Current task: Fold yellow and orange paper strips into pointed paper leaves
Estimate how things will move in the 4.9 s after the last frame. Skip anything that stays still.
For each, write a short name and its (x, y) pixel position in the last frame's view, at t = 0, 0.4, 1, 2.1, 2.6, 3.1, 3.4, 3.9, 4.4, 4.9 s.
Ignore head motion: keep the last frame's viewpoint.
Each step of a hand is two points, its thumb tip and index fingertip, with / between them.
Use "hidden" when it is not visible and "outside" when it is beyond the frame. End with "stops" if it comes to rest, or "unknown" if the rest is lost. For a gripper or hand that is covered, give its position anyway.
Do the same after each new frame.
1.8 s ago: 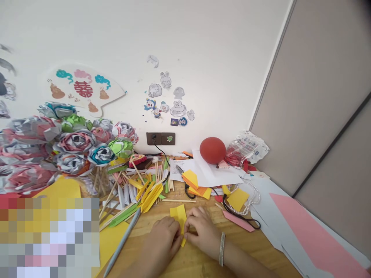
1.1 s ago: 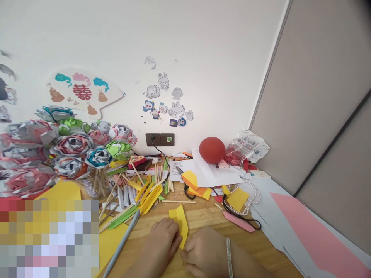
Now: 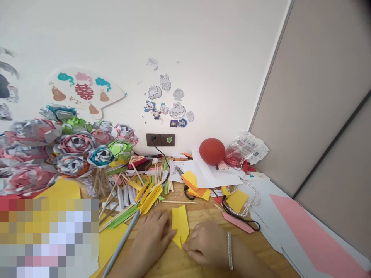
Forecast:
left hand: (170, 228)/(168, 226) (169, 229)/(181, 223) (160, 227)/(176, 219) (176, 243)/(176, 251) (174, 240)/(175, 245) (177, 235)/(176, 239) (178, 235)/(176, 239) (176, 237)/(175, 239) (177, 237)/(175, 239) (169, 228)/(169, 217)
right hand: (189, 252)/(191, 255) (189, 246)/(191, 247) (194, 240)/(192, 238) (187, 244)/(188, 241) (182, 243)/(184, 239) (182, 237)/(183, 236) (182, 235)/(182, 235) (190, 259)/(179, 253) (195, 236)/(186, 230) (187, 255)/(179, 252)

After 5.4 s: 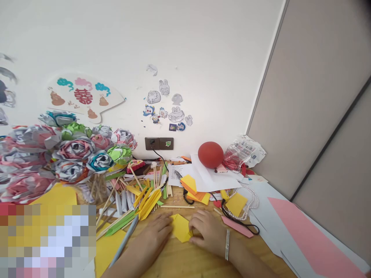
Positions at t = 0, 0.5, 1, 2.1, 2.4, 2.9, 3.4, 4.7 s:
left hand: (168, 232)/(177, 228) (166, 232)/(168, 240) (168, 229)/(169, 237) (171, 231)/(180, 227) (167, 234)/(175, 230) (161, 238)/(174, 233) (159, 239)/(175, 233) (167, 246)/(178, 221)
right hand: (189, 241)/(190, 231) (191, 232)/(191, 227) (188, 234)/(191, 230) (189, 226)/(191, 226) (189, 227)/(192, 226) (189, 227)/(193, 225) (185, 240)/(181, 235) (188, 233)/(186, 228)

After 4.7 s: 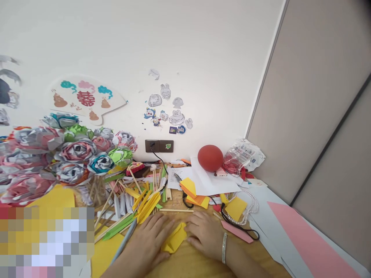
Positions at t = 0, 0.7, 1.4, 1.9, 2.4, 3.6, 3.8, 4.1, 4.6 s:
yellow paper leaf: (176, 237) (176, 229) (176, 229) (177, 229) (178, 228) (177, 228) (178, 229) (177, 230) (177, 234)
left hand: (165, 251)/(177, 225) (166, 231)/(168, 235) (165, 231)/(165, 240) (165, 227)/(165, 234) (165, 226)/(166, 230) (167, 231)/(167, 238) (168, 232)/(167, 239) (168, 233)/(169, 238) (165, 230)/(164, 232)
right hand: (187, 238)/(185, 233) (185, 235)/(188, 232) (184, 233)/(187, 233) (188, 229)/(189, 232) (175, 236)/(173, 234) (186, 231)/(186, 231) stops

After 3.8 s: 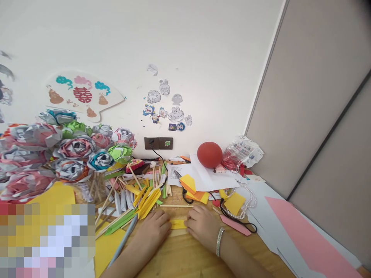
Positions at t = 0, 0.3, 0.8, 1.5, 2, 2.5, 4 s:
yellow paper leaf: (178, 224) (178, 225) (177, 228) (177, 229) (179, 235) (177, 230) (179, 226)
left hand: (169, 227)/(167, 233) (169, 228)/(169, 232) (165, 225)/(164, 226) (175, 229)/(172, 238) (174, 231)/(171, 243) (177, 229)/(175, 230) (173, 228)/(167, 240)
right hand: (186, 227)/(188, 226) (185, 225)/(185, 227) (187, 224)/(187, 225) (178, 232)/(180, 233) (180, 231)/(180, 233) (186, 227)/(177, 229) (189, 221)/(183, 218)

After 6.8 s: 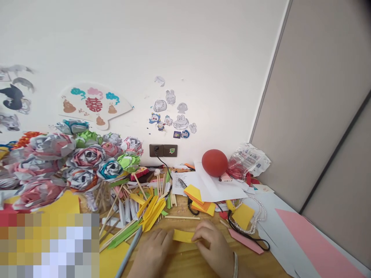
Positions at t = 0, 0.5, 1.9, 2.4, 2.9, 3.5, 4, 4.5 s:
yellow paper strip: (183, 236) hidden (183, 244) (183, 248) stops
flat yellow paper rectangle: hidden (188, 231) (173, 217) stops
left hand: (162, 243)/(175, 236) (154, 231)/(157, 239) unknown
right hand: (200, 242)/(192, 245) (204, 233)/(198, 241) (196, 248)/(194, 249) (196, 250)/(194, 251) (196, 245)/(195, 251) (197, 244)/(194, 249) (196, 245)/(194, 249) (194, 246)/(190, 245)

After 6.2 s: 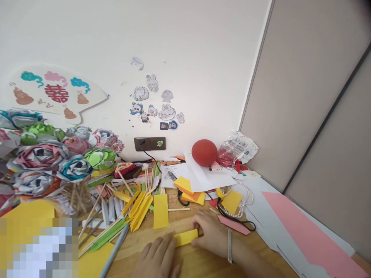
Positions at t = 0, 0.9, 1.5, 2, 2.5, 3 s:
yellow paper strip: (185, 237) (177, 249) (175, 256) (176, 254) (174, 241) (176, 237)
left hand: (176, 258)/(176, 238) (173, 256)/(174, 262) (177, 264)/(180, 269) (177, 262)/outside (173, 246)/(159, 263) (169, 240)/(158, 257)
right hand: (193, 245)/(193, 231) (184, 250)/(181, 246) (180, 254)/(177, 252) (177, 263)/(175, 256) (185, 239)/(183, 236) (188, 234)/(184, 231)

